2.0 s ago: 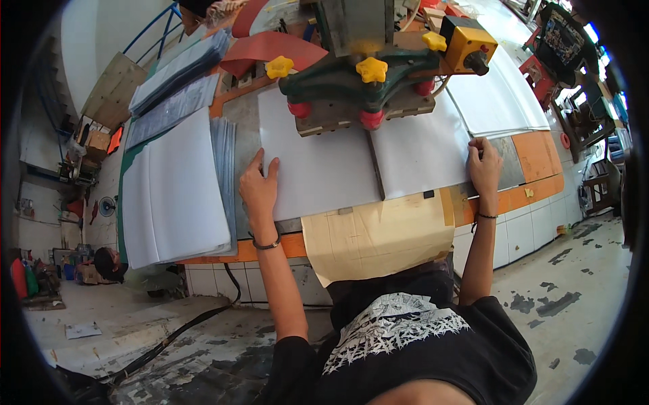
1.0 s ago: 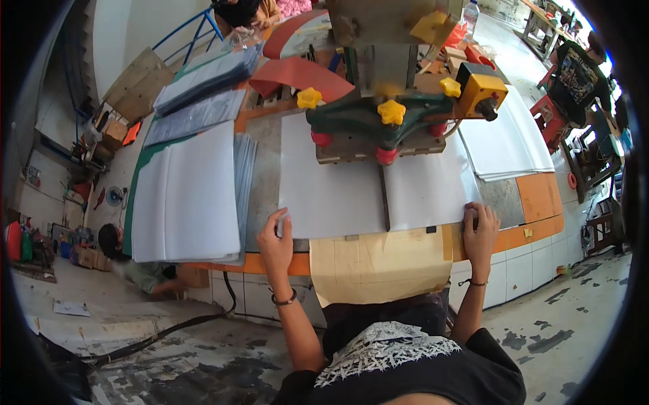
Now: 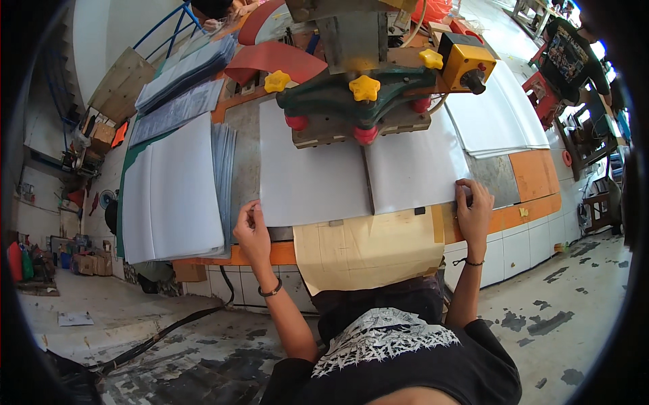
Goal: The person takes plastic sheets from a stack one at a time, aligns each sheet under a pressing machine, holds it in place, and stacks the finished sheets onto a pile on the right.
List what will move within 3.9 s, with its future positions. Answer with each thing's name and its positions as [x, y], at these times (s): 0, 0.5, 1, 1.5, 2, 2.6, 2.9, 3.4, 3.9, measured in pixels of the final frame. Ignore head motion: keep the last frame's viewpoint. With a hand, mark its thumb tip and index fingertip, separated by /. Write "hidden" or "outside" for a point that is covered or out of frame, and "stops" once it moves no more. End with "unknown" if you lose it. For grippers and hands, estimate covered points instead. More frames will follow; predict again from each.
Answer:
left hand: [258, 201]/[259, 198] [256, 200]/[259, 198] [259, 198]/[261, 196] [272, 200]/[267, 198] stops
right hand: [460, 186]/[460, 182] [460, 184]/[460, 180] [461, 183]/[460, 177] [459, 181]/[458, 177] [464, 175]/[464, 170] [462, 178]/[463, 174] [463, 176]/[465, 172] [463, 176]/[464, 171] [462, 171]/[474, 161]

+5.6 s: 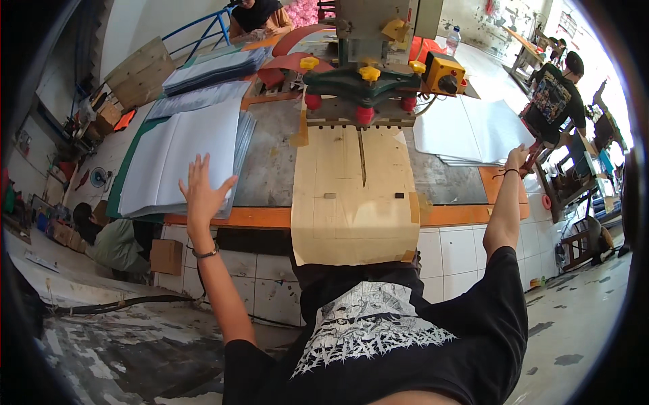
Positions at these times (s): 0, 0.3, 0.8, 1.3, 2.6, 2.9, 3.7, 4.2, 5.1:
white plastic sheet: [180, 157] [180, 157] [196, 166] [246, 190] [326, 169] [351, 147] [350, 147] [365, 148] [358, 148]
left hand: [227, 178]/[204, 158] [231, 193]/[206, 163] [228, 189]/[236, 169] [289, 223]/[294, 204] [261, 189]/[255, 182] [272, 168]/[264, 158] [269, 171]/[260, 163] [281, 171]/[275, 162] [270, 172]/[266, 164]
right hand: [514, 137]/[516, 139] [498, 146]/[510, 157] [417, 181]/[408, 174] [312, 192]/[302, 197] [414, 170]/[417, 159] [433, 160]/[436, 151] [424, 163]/[434, 143] [439, 162]/[449, 149] [431, 163]/[438, 150]

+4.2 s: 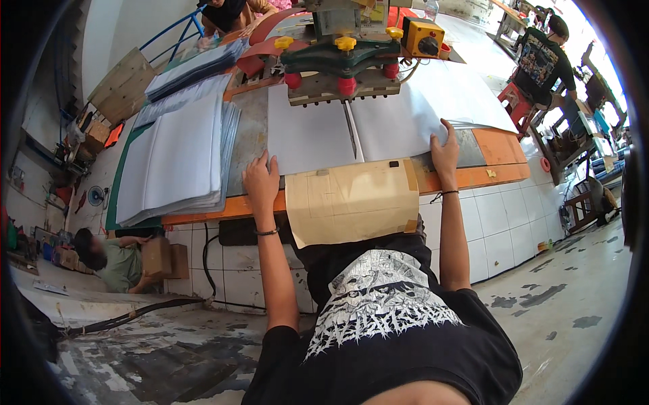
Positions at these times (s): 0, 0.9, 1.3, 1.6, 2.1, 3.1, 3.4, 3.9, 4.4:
left hand: [273, 155]/[266, 148] [261, 158]/[257, 151] [260, 158]/[257, 150] [260, 159]/[257, 152] [260, 157]/[257, 150] [260, 161]/[257, 154] [268, 162]/[256, 157] [270, 163]/[258, 158] [262, 165]/[257, 162]
right hand: [433, 130]/[443, 115] [425, 131]/[431, 117] [425, 129]/[432, 116] [426, 132]/[432, 119] [427, 132]/[431, 119] [427, 131]/[431, 123] [427, 132]/[430, 126] [430, 131]/[433, 124] [429, 136]/[430, 134]

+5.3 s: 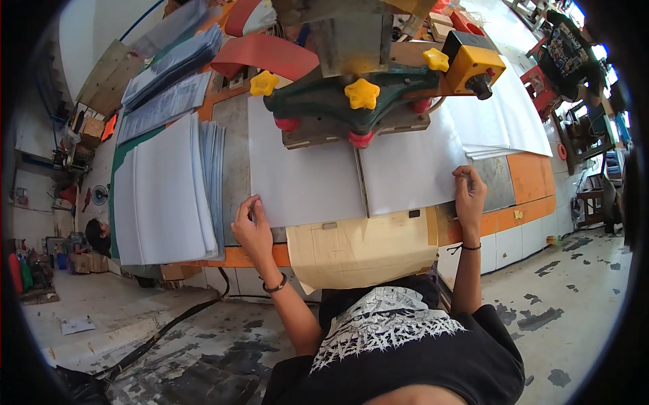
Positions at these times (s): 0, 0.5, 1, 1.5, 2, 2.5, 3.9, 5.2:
right hand: [461, 172]/[457, 170] [460, 177]/[463, 170] [461, 180]/[462, 173] [463, 179]/[462, 173] [463, 180]/[463, 174] [462, 180]/[462, 176] [464, 179]/[464, 174] [414, 213]/[421, 209]

